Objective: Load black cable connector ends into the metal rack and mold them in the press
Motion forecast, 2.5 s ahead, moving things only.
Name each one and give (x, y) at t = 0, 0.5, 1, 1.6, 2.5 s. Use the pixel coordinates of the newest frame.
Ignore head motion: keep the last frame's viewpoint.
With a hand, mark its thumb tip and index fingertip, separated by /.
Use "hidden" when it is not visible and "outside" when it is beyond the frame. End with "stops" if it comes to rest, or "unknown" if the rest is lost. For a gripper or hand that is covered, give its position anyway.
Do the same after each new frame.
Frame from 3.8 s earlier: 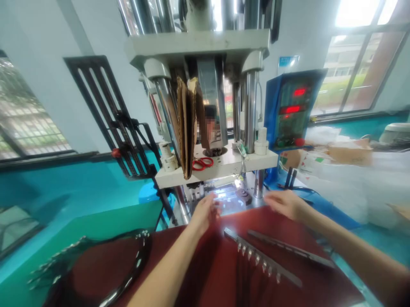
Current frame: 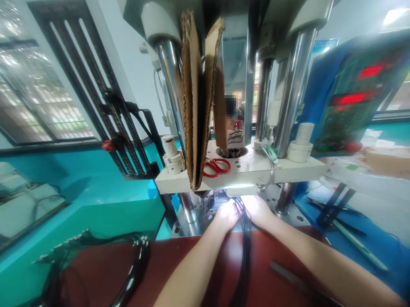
right hand: (244, 205)/(241, 203) (249, 202)/(242, 200) (240, 197)/(234, 200) (242, 198)/(234, 198) (249, 198)/(243, 198)

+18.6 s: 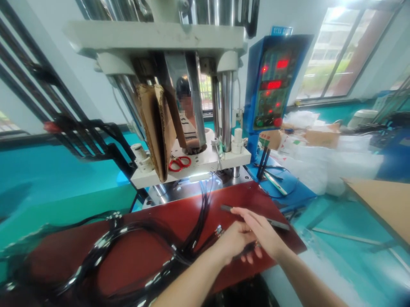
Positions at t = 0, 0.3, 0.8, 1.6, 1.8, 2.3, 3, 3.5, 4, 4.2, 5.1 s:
long slotted metal rack: (258, 218) (258, 218) (252, 216) (260, 215) (259, 216) (254, 212) (255, 212) (250, 214) stops
bunch of black cables with metal connectors: (221, 254) (219, 252) (218, 245) (224, 248) (226, 247) (225, 246) (225, 241) (223, 241) (222, 240) (221, 239) (224, 243)
left hand: (260, 233)/(264, 243) (256, 243)/(258, 245) (250, 235)/(248, 229) (251, 234)/(250, 236) (257, 237)/(256, 244) (257, 237)/(258, 241) (256, 231)/(255, 233) (251, 233)/(251, 238) (251, 224)/(246, 225) (245, 218)/(240, 219) (248, 220)/(246, 228)
right hand: (244, 213)/(232, 210) (240, 217)/(230, 210) (277, 230)/(264, 219) (265, 220)/(256, 222) (265, 221)/(255, 222) (259, 221)/(251, 221) (260, 220)/(253, 214) (257, 222)/(252, 213) stops

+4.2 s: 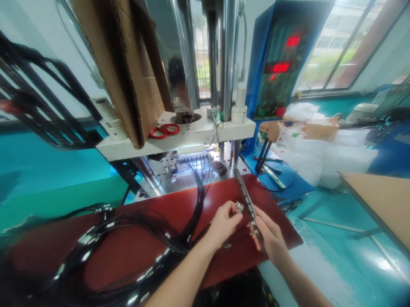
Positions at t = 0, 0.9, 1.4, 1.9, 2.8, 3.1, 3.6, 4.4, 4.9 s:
left hand: (242, 213)/(237, 213) (245, 215)/(243, 222) (248, 221)/(244, 219) (248, 215)/(243, 218) (244, 210)/(240, 217) (245, 209)/(240, 216) (241, 205)/(233, 207) (235, 199)/(230, 205) (235, 198)/(227, 205)

